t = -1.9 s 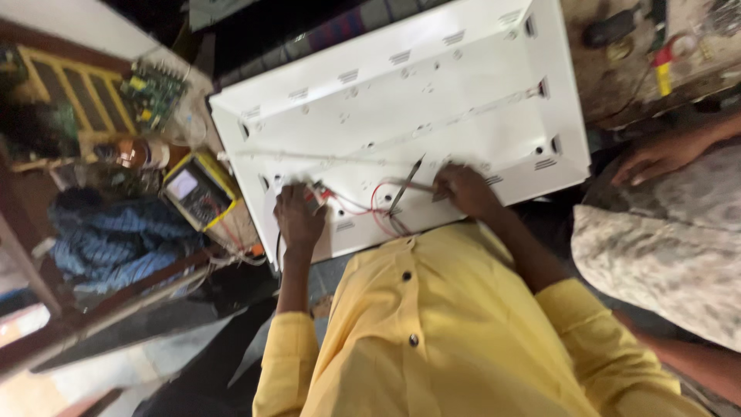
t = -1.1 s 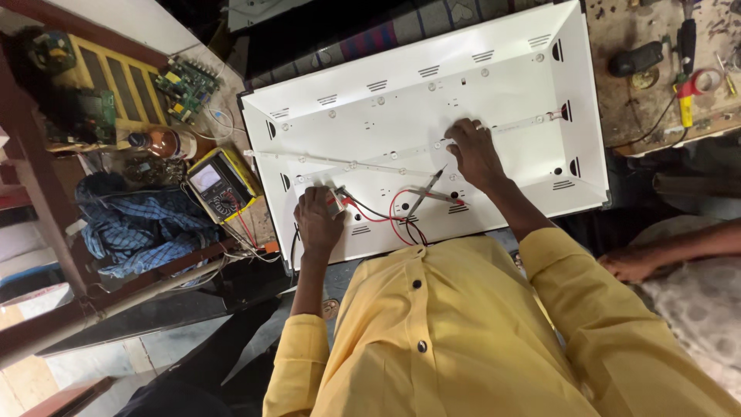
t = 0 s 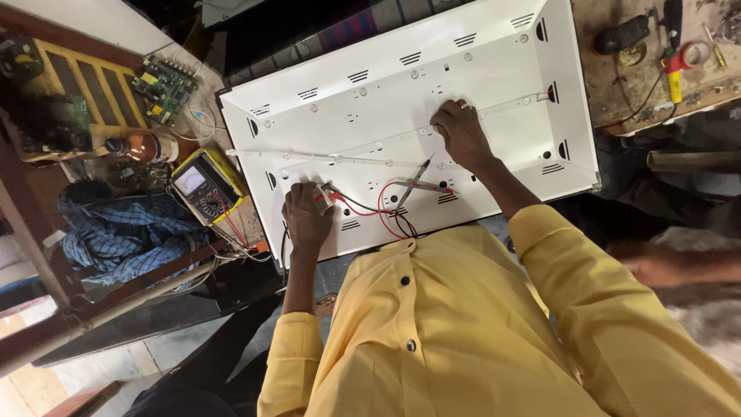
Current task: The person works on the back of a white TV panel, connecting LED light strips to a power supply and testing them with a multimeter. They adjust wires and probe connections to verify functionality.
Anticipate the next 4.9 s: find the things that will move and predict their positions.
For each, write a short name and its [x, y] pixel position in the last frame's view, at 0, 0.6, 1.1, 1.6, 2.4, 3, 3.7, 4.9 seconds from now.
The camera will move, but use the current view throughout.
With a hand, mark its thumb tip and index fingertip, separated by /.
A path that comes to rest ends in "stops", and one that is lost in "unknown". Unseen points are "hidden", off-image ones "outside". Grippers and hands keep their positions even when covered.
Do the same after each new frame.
white LED backlight strip: hidden hidden hidden hidden hidden [397, 39] [397, 39] [413, 43]
white reflector sheet: [408, 130] [408, 130] [408, 130] [408, 130] [409, 82] [411, 78] [414, 91] [415, 89]
small red and white LED tester box: [320, 197] [319, 196] [320, 194] [320, 186] [323, 163] [325, 144] stops
left hand: [333, 210]/[314, 184] [333, 210]/[316, 185] [333, 209]/[314, 184] [338, 194]/[314, 167] [382, 27]/outside [372, 69]/[376, 66] [341, 107]/[350, 98] [407, 63]/[406, 41]
right hand: [438, 127]/[436, 127] [444, 125]/[437, 120] [447, 127]/[440, 122] [444, 133]/[438, 127] outside [499, 59]/[489, 56] [494, 84]/[494, 77] [509, 4]/[515, 9]

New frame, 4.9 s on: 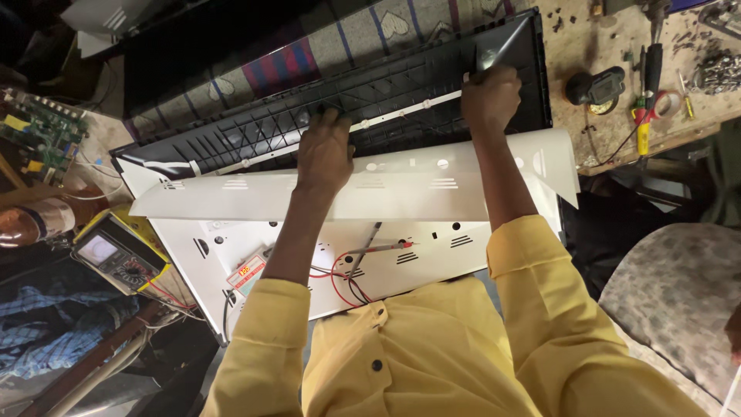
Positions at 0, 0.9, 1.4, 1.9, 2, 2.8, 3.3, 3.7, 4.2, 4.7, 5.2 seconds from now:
white LED backlight strip: [357, 126] [360, 131] [363, 127] [361, 121] [361, 124] [360, 122] [370, 119] stops
left hand: [350, 151]/[347, 125] [353, 137]/[350, 118] [352, 135]/[355, 120] [349, 130]/[349, 122] [351, 130]/[350, 121] [350, 128]/[354, 118] [394, 107]/[399, 108] [393, 106]/[400, 108] [396, 108]/[398, 101] [392, 109]/[397, 101] [392, 104]/[397, 107]
right hand: [470, 78]/[478, 84] [471, 92]/[482, 99] [465, 96]/[470, 90] [466, 86]/[470, 89] [465, 90]/[468, 93] [399, 113]/[396, 113] [402, 115]/[397, 125] [403, 115]/[397, 122] [403, 111]/[397, 117] [404, 111]/[394, 116] [399, 111]/[391, 121]

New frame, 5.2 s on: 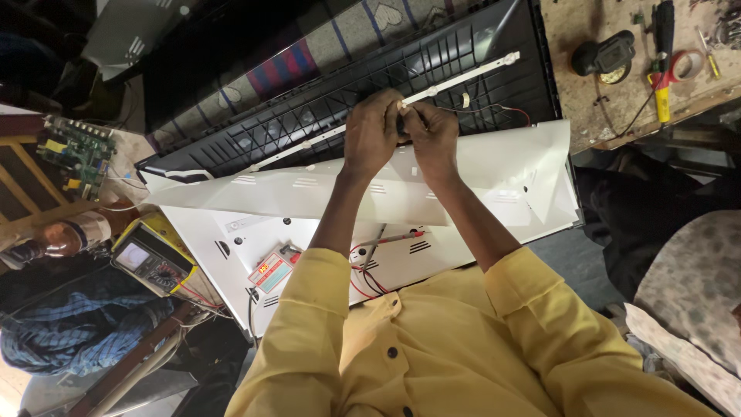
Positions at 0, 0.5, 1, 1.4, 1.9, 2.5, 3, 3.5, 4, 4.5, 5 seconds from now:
white LED backlight strip: [376, 115] [376, 117] [376, 114] [380, 112] [374, 116] [373, 153] [363, 197] [330, 261] [336, 303] [339, 260] [361, 171]
white reflector sheet: [376, 206] [376, 206] [376, 206] [376, 206] [376, 206] [376, 206] [377, 223] [348, 211] [363, 201] [340, 221] [354, 225]
left hand: [395, 101]/[400, 103] [397, 102]/[401, 104] [396, 102]/[399, 98] [396, 108]/[401, 100] [390, 107]/[396, 99] [315, 185]/[306, 165] [208, 208]/[212, 201] [123, 246]/[119, 237] [203, 248]/[182, 227] [182, 242]/[185, 242] [171, 230]/[160, 225]
right hand: [403, 106]/[396, 117] [404, 111]/[400, 116] [406, 109]/[397, 110] [409, 107]/[399, 116] [402, 113]/[400, 108] [388, 147]/[387, 145] [355, 233]/[347, 224] [400, 258]/[401, 253] [430, 351]/[432, 335] [420, 280]/[419, 279] [476, 215]/[478, 216]

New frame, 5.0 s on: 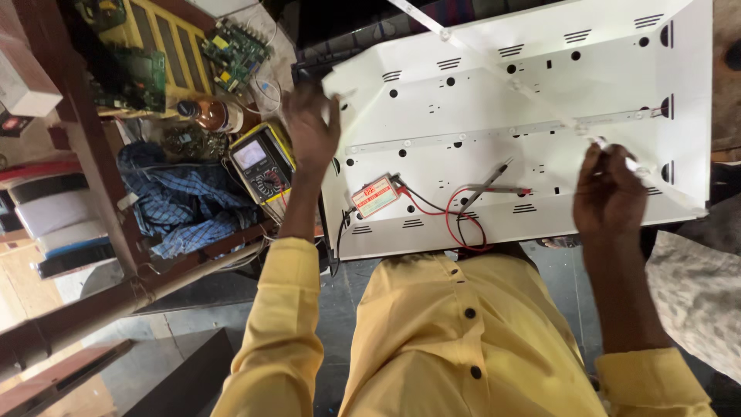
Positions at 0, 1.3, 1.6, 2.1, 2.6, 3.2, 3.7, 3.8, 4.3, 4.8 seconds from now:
white LED backlight strip: [519, 88] [478, 134] [473, 134] [477, 134] [463, 140] stops
white reflector sheet: [500, 132] [520, 120] stops
test probe with red lead: [505, 190] [507, 174] [543, 179] [620, 159] [620, 145] [597, 156] [596, 162] [595, 162] [590, 166] [586, 166]
test probe with black lead: [485, 186] [496, 184] [536, 176] [627, 158] [575, 138] [513, 133] stops
left hand: [336, 98]/[328, 91] [511, 129]/[519, 124] [507, 127]/[514, 120] [516, 125]/[527, 114] [576, 131]/[572, 128] [556, 133]/[546, 138] [551, 137]/[544, 138] stops
right hand: [618, 152]/[619, 153] [531, 174]/[533, 163] [547, 188]/[545, 177] [624, 154]/[626, 148] [622, 136]/[623, 131] [592, 145]/[587, 139] [587, 152]/[583, 144] [586, 152]/[583, 144] [577, 158]/[577, 149] [577, 157]/[575, 149]

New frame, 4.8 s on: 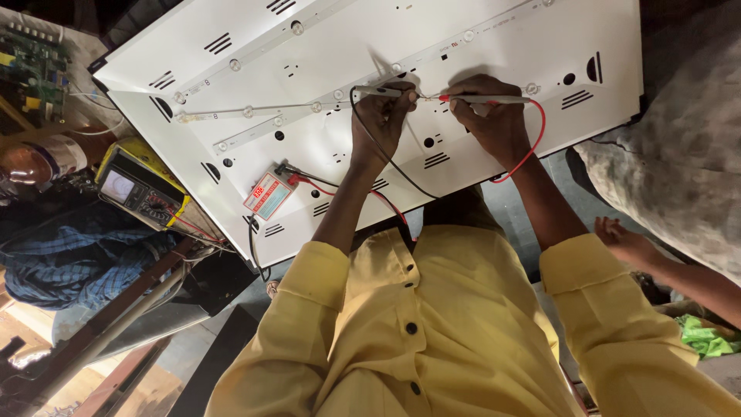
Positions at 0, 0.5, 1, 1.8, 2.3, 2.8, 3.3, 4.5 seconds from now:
test probe with red lead: [483, 98] [484, 104] [484, 98] [467, 93] [471, 98] [475, 98] [480, 96] [602, 21]
test probe with black lead: [382, 91] [385, 97] [387, 96] [383, 99] [388, 100] [391, 99] [391, 94] outside
left hand: [413, 92]/[413, 89] [414, 97]/[414, 93] [413, 96]/[414, 94] [403, 97]/[401, 100] [408, 98]/[404, 105] [410, 98]/[406, 105] [412, 95]/[411, 99] outside
right hand: [455, 102]/[450, 93] [457, 108]/[450, 97] [451, 105]/[448, 97] [436, 103]/[435, 96] [442, 107]/[440, 96] [444, 109]/[443, 100] [447, 105]/[444, 95] [592, 3]/outside

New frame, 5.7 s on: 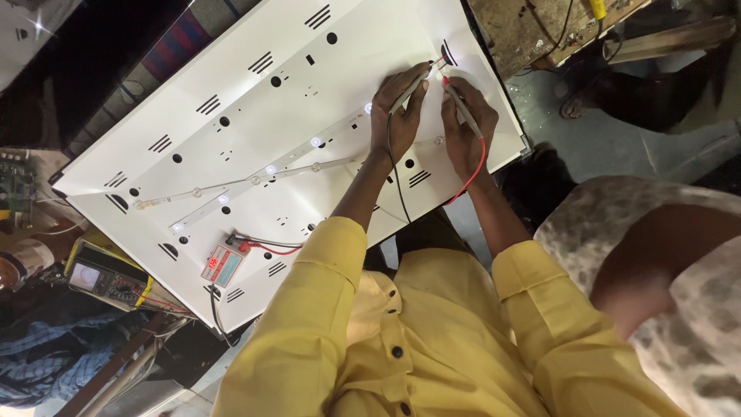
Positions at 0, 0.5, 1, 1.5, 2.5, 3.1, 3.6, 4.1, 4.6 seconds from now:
white LED backlight strip: [289, 173] [289, 173] [289, 173] [289, 173] [289, 173] [289, 173] [267, 167] [277, 161] [281, 140]
test probe with red lead: [462, 107] [450, 112] [440, 134] [444, 139] [447, 142] [396, 179] [386, 185] [384, 139] [379, 103]
test probe with black lead: [410, 89] [403, 98] [404, 113] [409, 120] [408, 123] [295, 213] [217, 262] [172, 253] [143, 243]
left hand: [426, 84]/[426, 65] [417, 94]/[415, 74] [413, 112]/[411, 98] [417, 118]/[416, 103] [418, 121]/[416, 105] [304, 196]/[311, 183] [219, 249]/[221, 237] [171, 230]/[158, 229] [152, 233]/[121, 226]
right hand: [450, 97]/[450, 81] [435, 103]/[442, 89] [429, 134]/[429, 121] [437, 141]/[430, 128] [435, 135]/[435, 123] [386, 186]/[377, 171] [373, 189]/[363, 180] [368, 154]/[364, 144] [371, 108]/[372, 109]

